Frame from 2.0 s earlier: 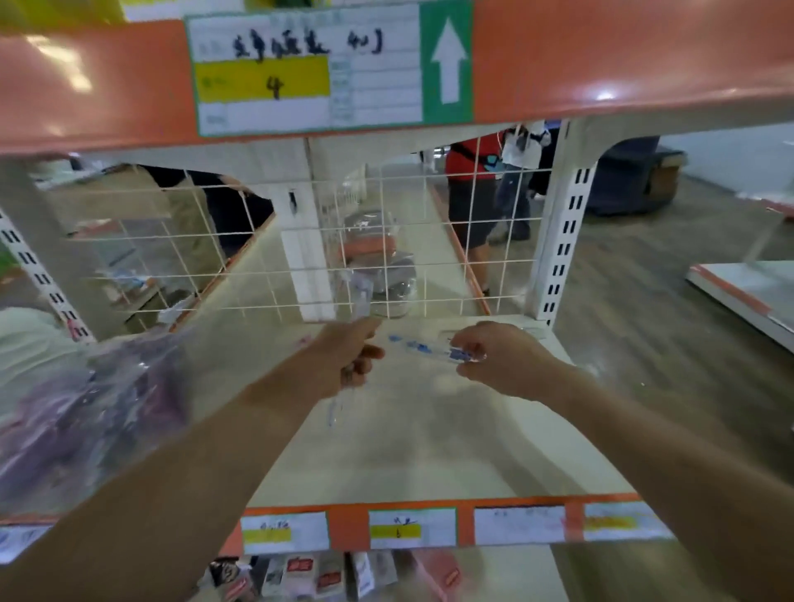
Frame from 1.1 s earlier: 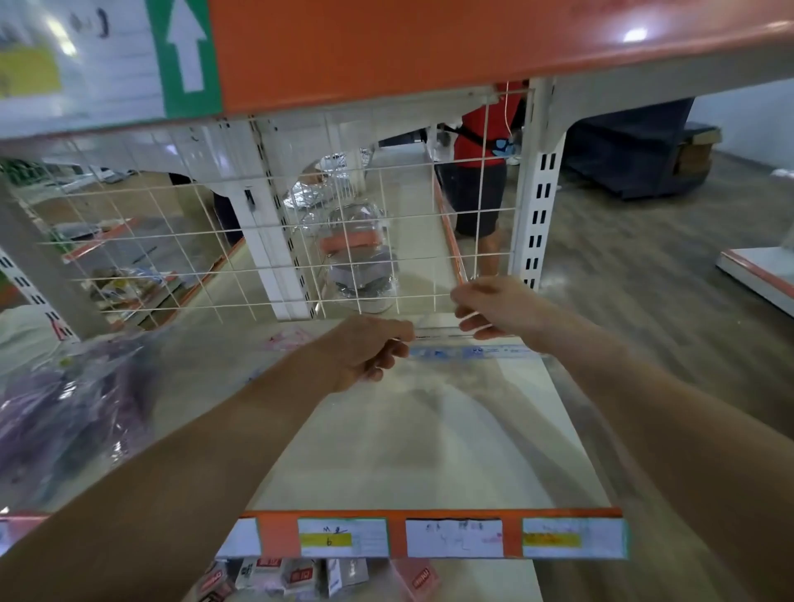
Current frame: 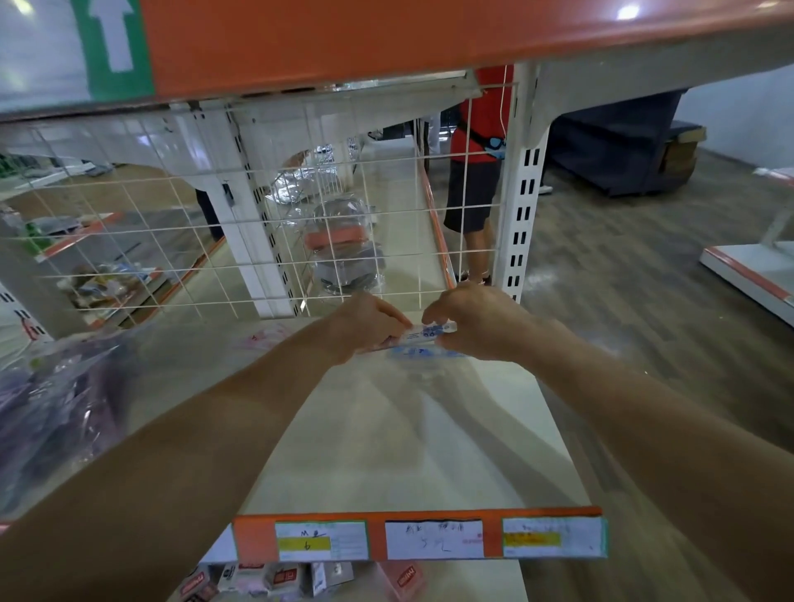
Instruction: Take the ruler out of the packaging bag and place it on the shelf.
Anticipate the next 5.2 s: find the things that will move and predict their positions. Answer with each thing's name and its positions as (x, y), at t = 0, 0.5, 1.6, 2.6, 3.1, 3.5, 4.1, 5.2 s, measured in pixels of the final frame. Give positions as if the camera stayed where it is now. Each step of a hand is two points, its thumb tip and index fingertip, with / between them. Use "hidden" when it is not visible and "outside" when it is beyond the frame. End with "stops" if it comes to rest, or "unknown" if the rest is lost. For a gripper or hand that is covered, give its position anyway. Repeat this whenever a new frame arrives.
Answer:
blue patterned straight ruler: (419, 333) (433, 347) (269, 378) stops
clear ruler with pink print: hidden hidden hidden outside outside (104, 379) (373, 375) (434, 387)
left hand: (399, 329)/(408, 326) (379, 327)/(381, 325) (167, 344)/(181, 339) outside (57, 386)/(50, 399) (161, 360)/(157, 359) (306, 376)/(301, 383) (269, 372)/(281, 360)
right hand: (439, 329)/(419, 314) (469, 339)/(459, 342) (226, 341)/(247, 359) (75, 474)/(91, 458) (129, 415)/(123, 425) (211, 383)/(224, 335) (392, 376)/(380, 341) (352, 359)/(345, 344)

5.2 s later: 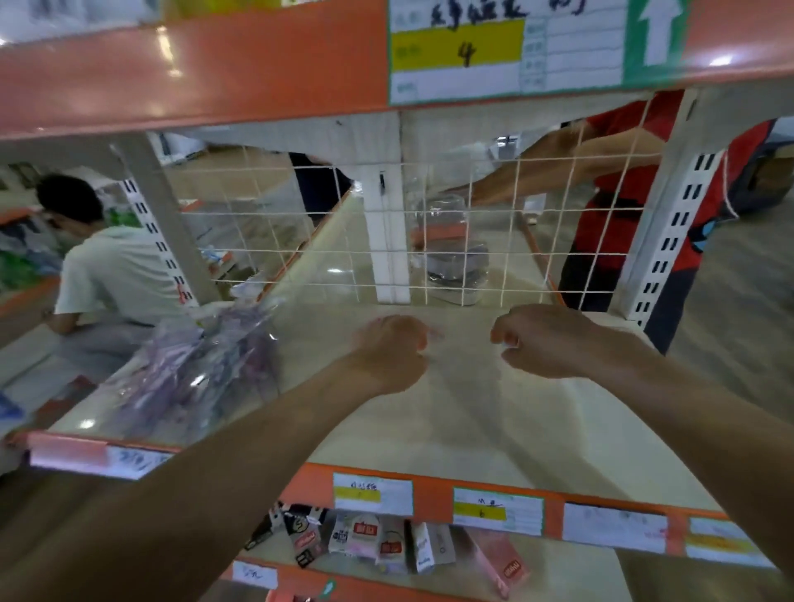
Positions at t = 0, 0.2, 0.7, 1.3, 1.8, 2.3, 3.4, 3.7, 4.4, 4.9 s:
clear set square with dark markings: hidden hidden hidden (237, 348) (243, 341) (215, 346) (298, 313) (346, 303) (403, 358) (393, 394)
clear set square in plastic sleeve: hidden hidden hidden hidden hidden (185, 352) (225, 329) (282, 297) (338, 324) (316, 318)
left hand: (426, 350)/(431, 341) (355, 352)/(360, 343) (170, 383)/(173, 372) (157, 383)/(162, 374) (180, 369)/(182, 377) (176, 341)/(187, 344) (235, 341)/(229, 348) (305, 328)/(304, 323) (354, 353)/(355, 346) (330, 348)/(334, 348)
right hand: (501, 347)/(486, 332) (417, 349)/(405, 344) (249, 353)/(242, 347) (258, 334)/(236, 325) (286, 330)/(283, 335) (227, 345)/(229, 360) (337, 293)/(332, 290) (395, 288)/(389, 284) (433, 360)/(429, 346) (425, 393)/(430, 401)

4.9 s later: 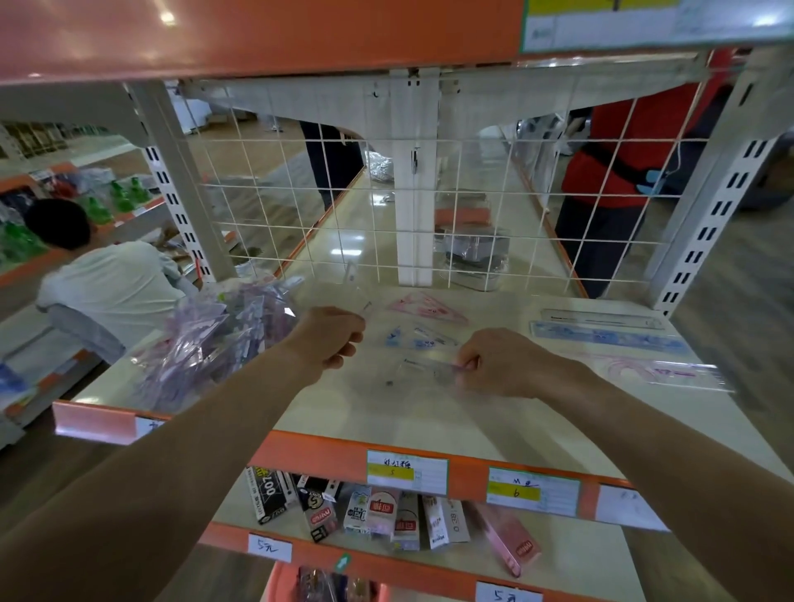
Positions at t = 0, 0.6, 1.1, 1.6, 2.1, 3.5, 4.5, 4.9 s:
clear set square in plastic sleeve: (347, 295) (384, 313) (415, 316) (450, 309) (443, 343) (531, 309) (502, 301) (484, 303)
left hand: (360, 327)/(364, 326) (373, 331)/(383, 333) (396, 334)/(400, 345) (418, 326)/(421, 343) (418, 353)/(427, 367) (524, 309)/(518, 324) (496, 303)/(478, 324) (462, 302)/(459, 320)
right hand: (456, 374)/(460, 382) (443, 350)/(433, 338) (455, 322)/(443, 318) (496, 310)/(485, 311) (473, 369)/(460, 368) (588, 349)/(588, 349) (587, 340)/(586, 334) (538, 314)/(531, 308)

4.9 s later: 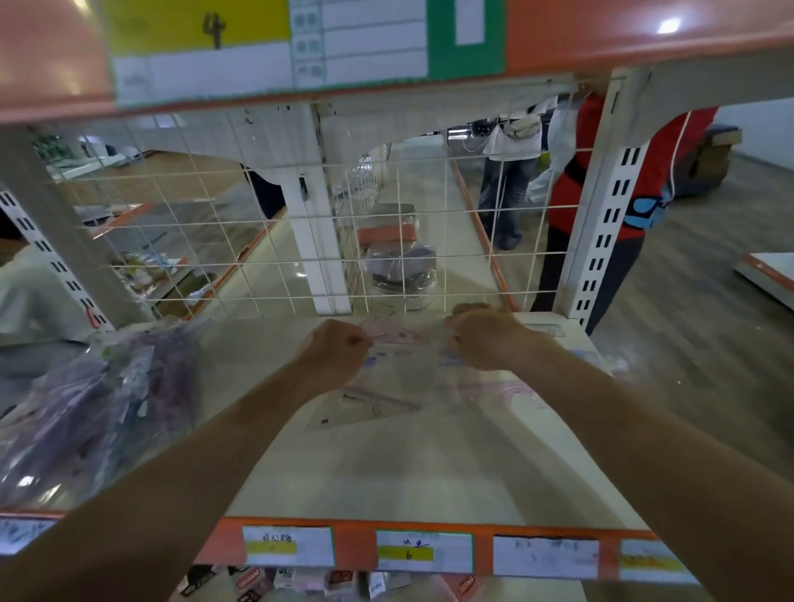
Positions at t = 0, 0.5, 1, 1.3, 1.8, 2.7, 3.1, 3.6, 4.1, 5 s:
clear set square with dark markings: (362, 406) (362, 406) (362, 406) (362, 406) (362, 406) (319, 414) stops
clear set square in plastic sleeve: (391, 333) (342, 366) (312, 371) (328, 356) (318, 345) (249, 341) (250, 344) (257, 342) (267, 335) (295, 336)
left hand: (366, 334)/(366, 354) (339, 389)/(354, 390) (298, 401)/(318, 392) (315, 379)/(326, 382) (286, 361)/(300, 365) (248, 377)/(262, 368) (248, 379)/(259, 372) (241, 378)/(258, 374) (253, 371)/(266, 365) (273, 362)/(278, 357)
right hand: (452, 337)/(449, 330) (385, 342)/(383, 342) (356, 343)/(343, 343) (373, 359)/(367, 352) (371, 343)/(366, 337) (336, 414)/(310, 422) (324, 421)/(311, 421) (346, 386)/(355, 379) (355, 378)/(355, 376) (314, 320)/(307, 317)

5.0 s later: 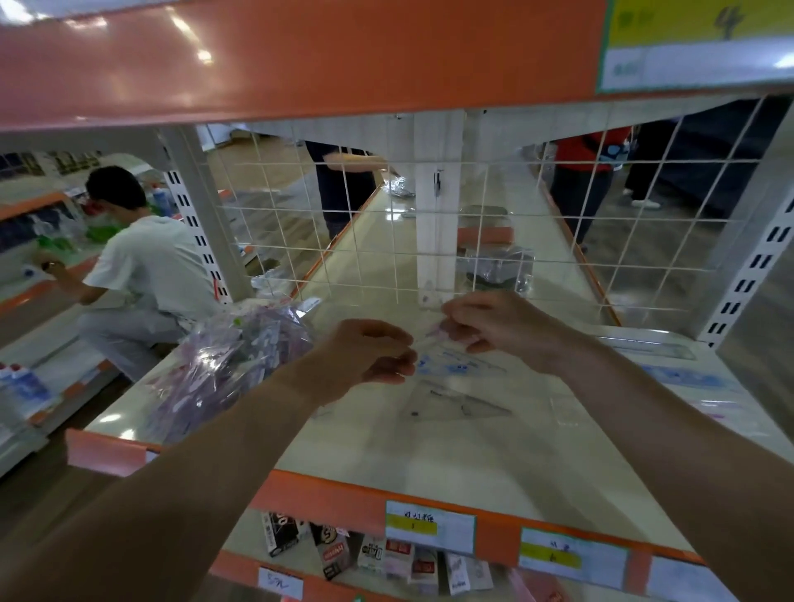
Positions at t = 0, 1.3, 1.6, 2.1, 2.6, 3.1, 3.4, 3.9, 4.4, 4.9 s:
clear set square in plastic sleeve: (424, 325) (427, 382) (441, 395) (446, 401) (459, 409) stops
left hand: (405, 348)/(411, 344) (394, 383)/(391, 384) (417, 410)/(407, 412) (418, 405)/(412, 396) (414, 364)/(413, 371) (421, 345)/(422, 351) (421, 335)/(434, 324) (428, 343)/(438, 326) (325, 326)/(342, 323) (217, 361)/(233, 358)
right hand: (451, 312)/(438, 309) (451, 403)/(459, 398) (467, 410)/(475, 408) (464, 395)/(469, 387) (478, 360)/(476, 357) (481, 364)/(488, 366) (489, 336)/(485, 329) (493, 335)/(491, 339) (388, 360)/(381, 351) (289, 400)/(319, 373)

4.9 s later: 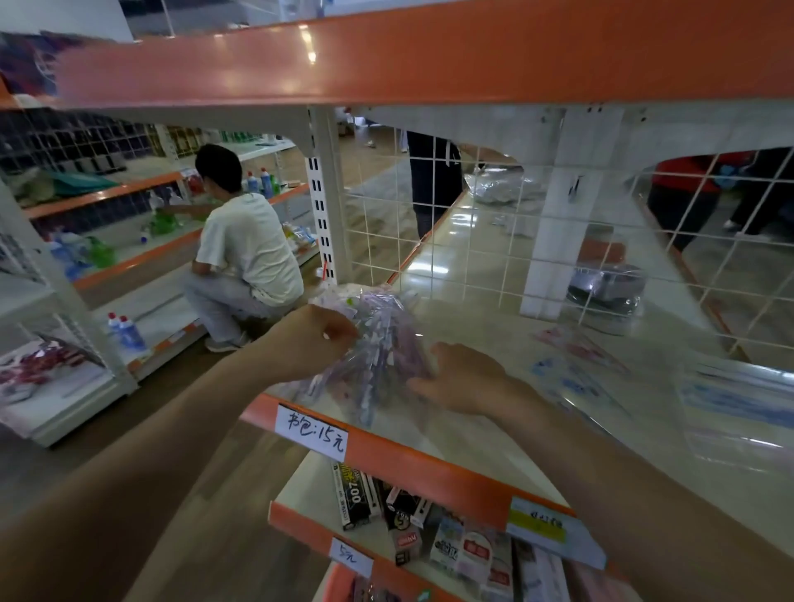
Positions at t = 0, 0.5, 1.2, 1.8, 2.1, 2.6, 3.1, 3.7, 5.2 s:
clear plastic ruler: (416, 360) (428, 367) (395, 354) (344, 336) (347, 336) (348, 332) (334, 301) (436, 261) (443, 260)
small clear ruler in plastic sleeve: hidden hidden hidden (392, 308) (394, 310) (409, 295) (392, 303) (475, 288) (505, 296)
left hand: (351, 334)/(361, 334) (371, 346)/(371, 361) (368, 330)/(380, 334) (343, 322)/(356, 325) (348, 323)/(358, 327) (353, 322)/(362, 328) (337, 304)/(347, 306) (459, 294)/(459, 295) (458, 278)/(451, 283)
right hand: (407, 381)/(430, 362) (456, 385)/(465, 406) (438, 352)/(430, 363) (404, 318)/(418, 316) (399, 320)/(408, 323) (429, 309)/(428, 314) (409, 295)/(400, 301) (495, 307)/(488, 313) (518, 311)/(524, 295)

